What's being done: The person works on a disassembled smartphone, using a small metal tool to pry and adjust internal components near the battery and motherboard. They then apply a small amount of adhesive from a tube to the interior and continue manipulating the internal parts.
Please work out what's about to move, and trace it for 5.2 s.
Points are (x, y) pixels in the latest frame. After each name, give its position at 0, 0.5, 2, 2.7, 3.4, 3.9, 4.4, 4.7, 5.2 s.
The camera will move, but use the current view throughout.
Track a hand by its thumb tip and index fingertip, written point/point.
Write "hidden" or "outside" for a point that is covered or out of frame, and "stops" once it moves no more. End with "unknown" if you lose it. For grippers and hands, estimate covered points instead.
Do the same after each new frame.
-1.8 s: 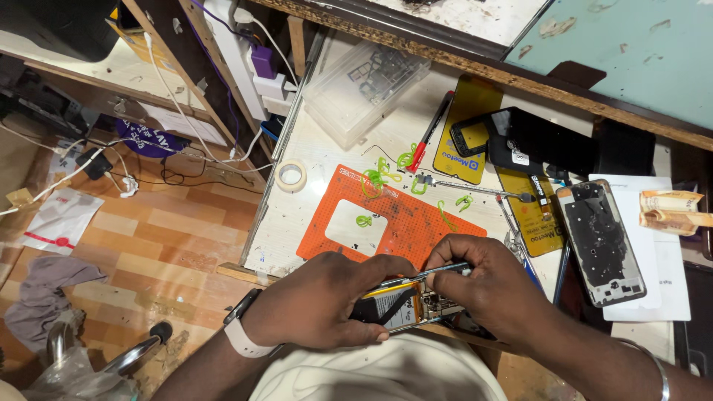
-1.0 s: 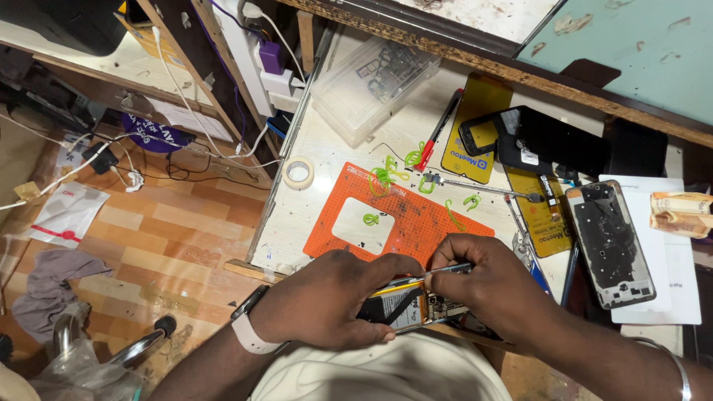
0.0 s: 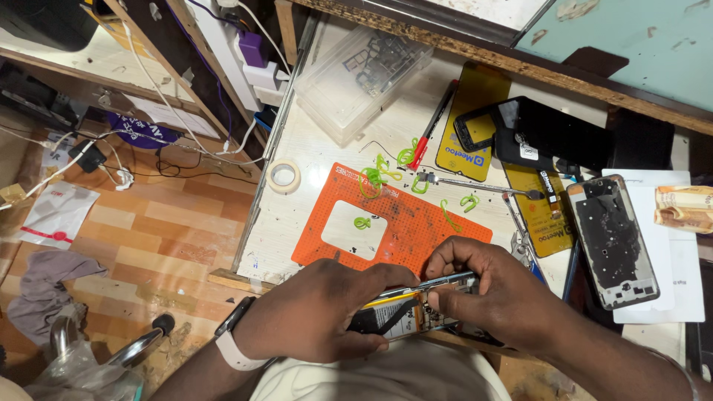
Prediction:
opened smartphone with exposed battery and motherboard: (412, 313) (411, 313) (405, 316) (412, 309) (411, 299) (403, 290) (398, 293) (393, 285) (383, 278)
left hand: (380, 351)/(413, 282) (380, 354)/(412, 285) (373, 352)/(405, 285) (381, 349)/(414, 280) (384, 339)/(412, 263) (378, 327)/(404, 254) (378, 325)/(401, 249) (374, 320)/(391, 239) (373, 313)/(395, 229)
right hand: (431, 302)/(432, 285) (429, 303)/(429, 287) (422, 305)/(422, 294) (425, 295)/(430, 287) (438, 282)/(441, 262) (432, 276)/(433, 259) (412, 280)/(419, 263) (401, 266)/(419, 260) (412, 278)/(408, 245)

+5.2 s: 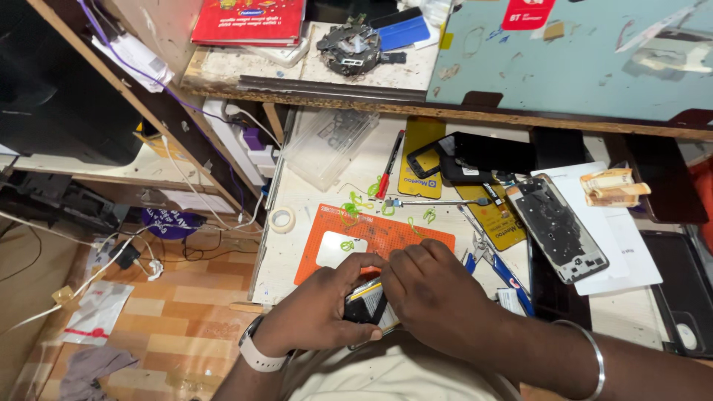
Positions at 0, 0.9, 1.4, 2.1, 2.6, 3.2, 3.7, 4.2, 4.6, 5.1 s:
opened smartphone with exposed battery and motherboard: (379, 304) (386, 301) (392, 298) (392, 298) (392, 297) (391, 297) (392, 296) (397, 279) (410, 223) (427, 268)
left hand: (375, 338)/(383, 261) (383, 337)/(388, 272) (379, 334)/(386, 272) (379, 336)/(387, 272) (378, 333)/(385, 266) (378, 336)/(387, 266) (378, 337)/(387, 269) (383, 319)/(375, 244) (413, 275)/(388, 218) (396, 280)/(390, 263)
right hand: (404, 300)/(394, 270) (399, 328)/(402, 275) (401, 333)/(401, 270) (406, 327)/(401, 272) (408, 323)/(403, 270) (408, 320)/(410, 266) (408, 318)/(414, 268) (413, 311)/(448, 225) (431, 237)/(415, 219) (446, 256)/(405, 242)

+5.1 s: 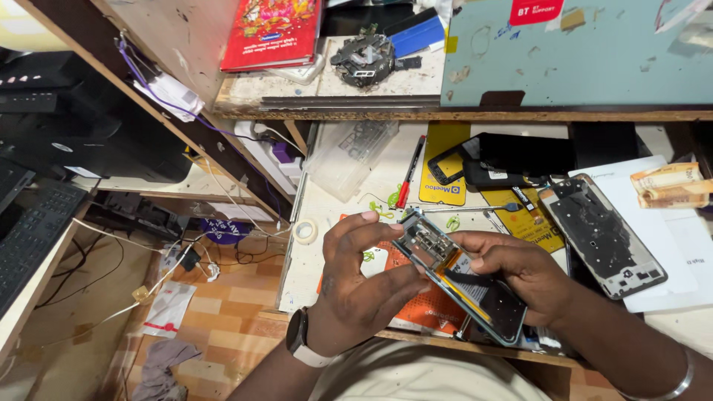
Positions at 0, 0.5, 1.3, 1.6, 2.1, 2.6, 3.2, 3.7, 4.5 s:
opened smartphone with exposed battery and motherboard: (459, 276) (457, 289) (454, 297) (450, 299) (453, 300) (456, 300) (424, 286) (426, 288) (429, 295)
white adhesive tube: (533, 336) (533, 336) hidden hidden hidden hidden (533, 328) (599, 323) (546, 313)
left hand: (423, 289)/(415, 272) (421, 289)/(422, 290) (412, 289)/(412, 288) (420, 304)/(419, 310) (417, 300)/(414, 305) (424, 309)/(420, 308) (396, 304)/(409, 298) (399, 304)/(398, 292) (410, 322)/(405, 310)
right hand: (482, 262)/(439, 248) (475, 276)/(428, 258) (471, 279)/(425, 272) (468, 283)/(425, 274) (470, 283)/(426, 276) (470, 284)/(426, 274) (534, 331)/(555, 295) (610, 327)/(607, 300) (576, 331)/(558, 313)

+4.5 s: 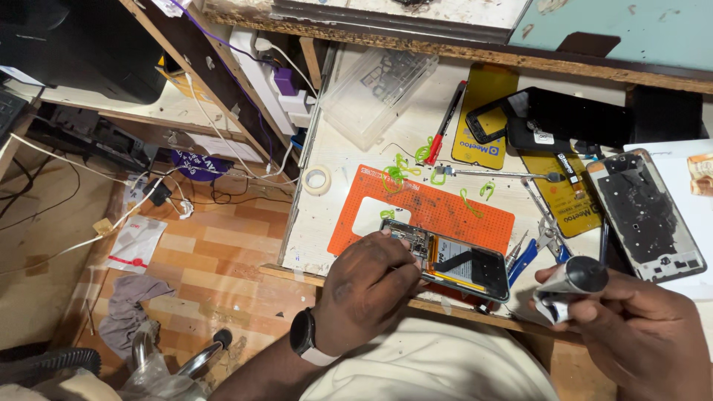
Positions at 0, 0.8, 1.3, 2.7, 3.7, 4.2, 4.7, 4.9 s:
white adhesive tube: (568, 290) (560, 294) (502, 273) (470, 272) (476, 277) (476, 277) (471, 273) (470, 273)
right hand: (577, 304)/(560, 284) (559, 311)/(587, 279) (512, 289)/(515, 255) (511, 281)/(485, 254) (509, 290)/(491, 257) (506, 291)/(490, 257) (505, 284)/(484, 255) (503, 284)/(484, 254)

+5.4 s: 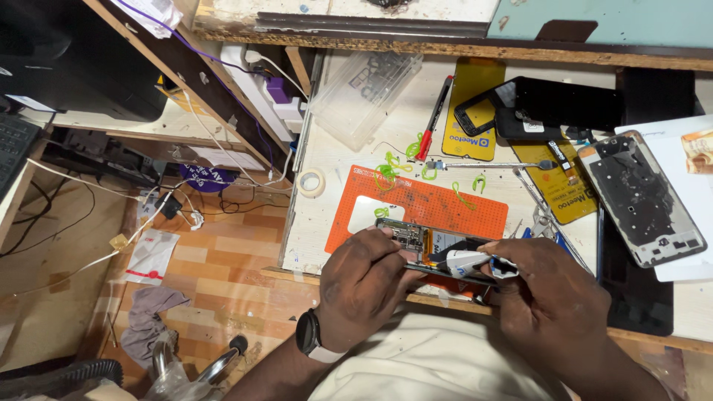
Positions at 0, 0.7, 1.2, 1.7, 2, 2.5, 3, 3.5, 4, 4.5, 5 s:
opened smartphone with exposed battery and motherboard: (433, 248) (431, 248) (423, 250) (414, 225) (405, 208) (416, 204) (432, 233) (430, 233) (433, 233) stops
white adhesive tube: (475, 264) (456, 264) (450, 264) (441, 231) (445, 211) (460, 195) (463, 232) (453, 237) (456, 241) (464, 244) (465, 246)
left hand: (423, 275)/(408, 258) (424, 278)/(405, 266) (419, 278)/(399, 262) (404, 242)/(381, 216) (401, 214)/(390, 201) (399, 197)/(395, 181) (410, 250)/(394, 220) (415, 256)/(397, 225) (416, 256)/(396, 222) (414, 261)/(407, 243) (413, 262)/(408, 246)
right hand: (509, 269)/(494, 245) (500, 275)/(473, 245) (492, 280)/(469, 250) (471, 242)/(461, 216) (456, 222)/(457, 193) (474, 206)/(471, 183) (478, 237)/(478, 213) (472, 240)/(471, 220) (475, 250)/(473, 225) (484, 250)/(486, 226) (486, 252)/(486, 228)

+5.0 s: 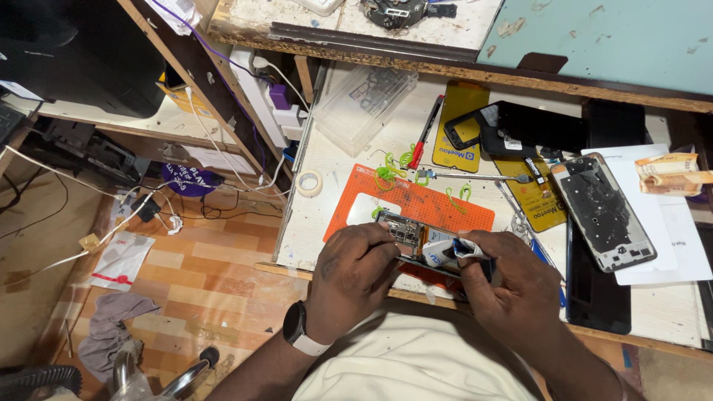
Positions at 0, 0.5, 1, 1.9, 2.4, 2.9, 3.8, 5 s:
left hand: (399, 266)/(396, 250) (396, 276)/(404, 254) (388, 266)/(404, 253) (387, 263)/(401, 251) (386, 263)/(400, 250) (398, 285)/(408, 267) (391, 280)/(406, 267) (391, 267)/(398, 246)
right hand: (467, 259)/(468, 237) (469, 265)/(471, 243) (473, 267)/(472, 241) (474, 265)/(474, 243) (473, 267)/(474, 246) (479, 268)/(480, 243) (479, 269)/(479, 244) (456, 269)/(452, 243)

